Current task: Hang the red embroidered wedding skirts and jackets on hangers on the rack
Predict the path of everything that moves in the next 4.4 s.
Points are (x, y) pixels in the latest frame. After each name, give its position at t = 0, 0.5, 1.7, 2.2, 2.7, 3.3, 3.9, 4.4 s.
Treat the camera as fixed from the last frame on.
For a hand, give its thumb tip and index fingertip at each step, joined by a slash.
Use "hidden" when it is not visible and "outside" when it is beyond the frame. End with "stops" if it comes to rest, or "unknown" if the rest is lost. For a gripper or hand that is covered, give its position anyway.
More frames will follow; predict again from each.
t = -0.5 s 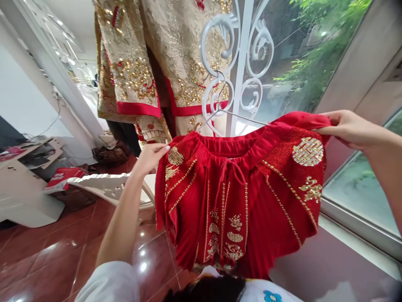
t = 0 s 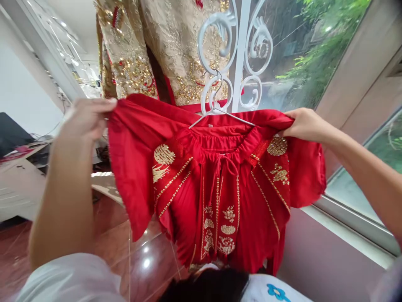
red jacket with gold embroidery: (210, 126) (247, 143) (228, 172) (226, 174) (222, 173) (217, 171) (214, 173) (211, 174)
right hand: (278, 135)/(280, 129) (254, 154)/(244, 140) (279, 163)/(290, 153) (292, 142)/(286, 131) (301, 139)/(299, 126) (235, 162)/(239, 165) (231, 165)/(241, 171) (231, 135)/(232, 140)

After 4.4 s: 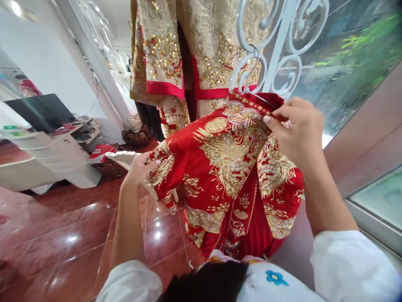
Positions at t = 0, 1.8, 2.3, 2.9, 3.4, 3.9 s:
red jacket with gold embroidery: (229, 159) (244, 158) (236, 163) (245, 162) (241, 160) (250, 165)
right hand: (257, 121)/(257, 126) (347, 162)/(343, 156) (331, 170)/(326, 183) (277, 109)/(275, 112) (253, 179)/(268, 164) (247, 195)/(252, 206)

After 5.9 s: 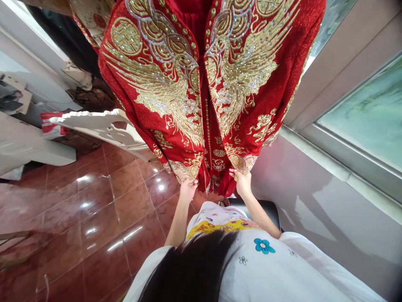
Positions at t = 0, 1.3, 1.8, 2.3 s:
right hand: (233, 169)/(235, 165) (218, 171)/(223, 165) (216, 170)/(222, 166) (214, 177)/(215, 181)

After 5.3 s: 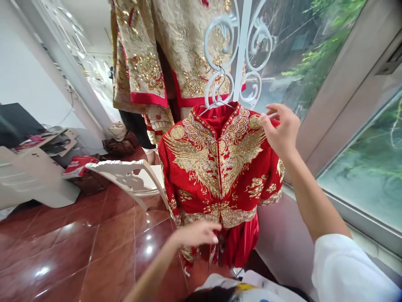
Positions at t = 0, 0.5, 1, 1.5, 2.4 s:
left hand: (221, 238)/(221, 229) (170, 132)/(158, 132) (163, 131)/(168, 136) (164, 137)/(168, 141) (209, 136)/(213, 132)
right hand: (259, 117)/(258, 116) (262, 120)/(266, 126) (263, 130)/(272, 125) (281, 134)/(277, 138) (220, 160)/(220, 164)

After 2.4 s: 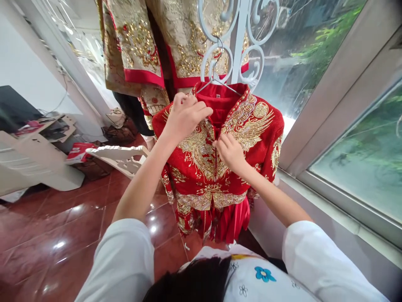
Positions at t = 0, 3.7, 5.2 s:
red pleated embroidered skirt: (217, 222) (210, 166) (214, 175)
left hand: (205, 116)/(209, 113) (201, 160)/(204, 160) (221, 155)/(221, 151)
right hand: (216, 143)/(216, 147) (301, 207)/(304, 202) (218, 160)/(214, 162)

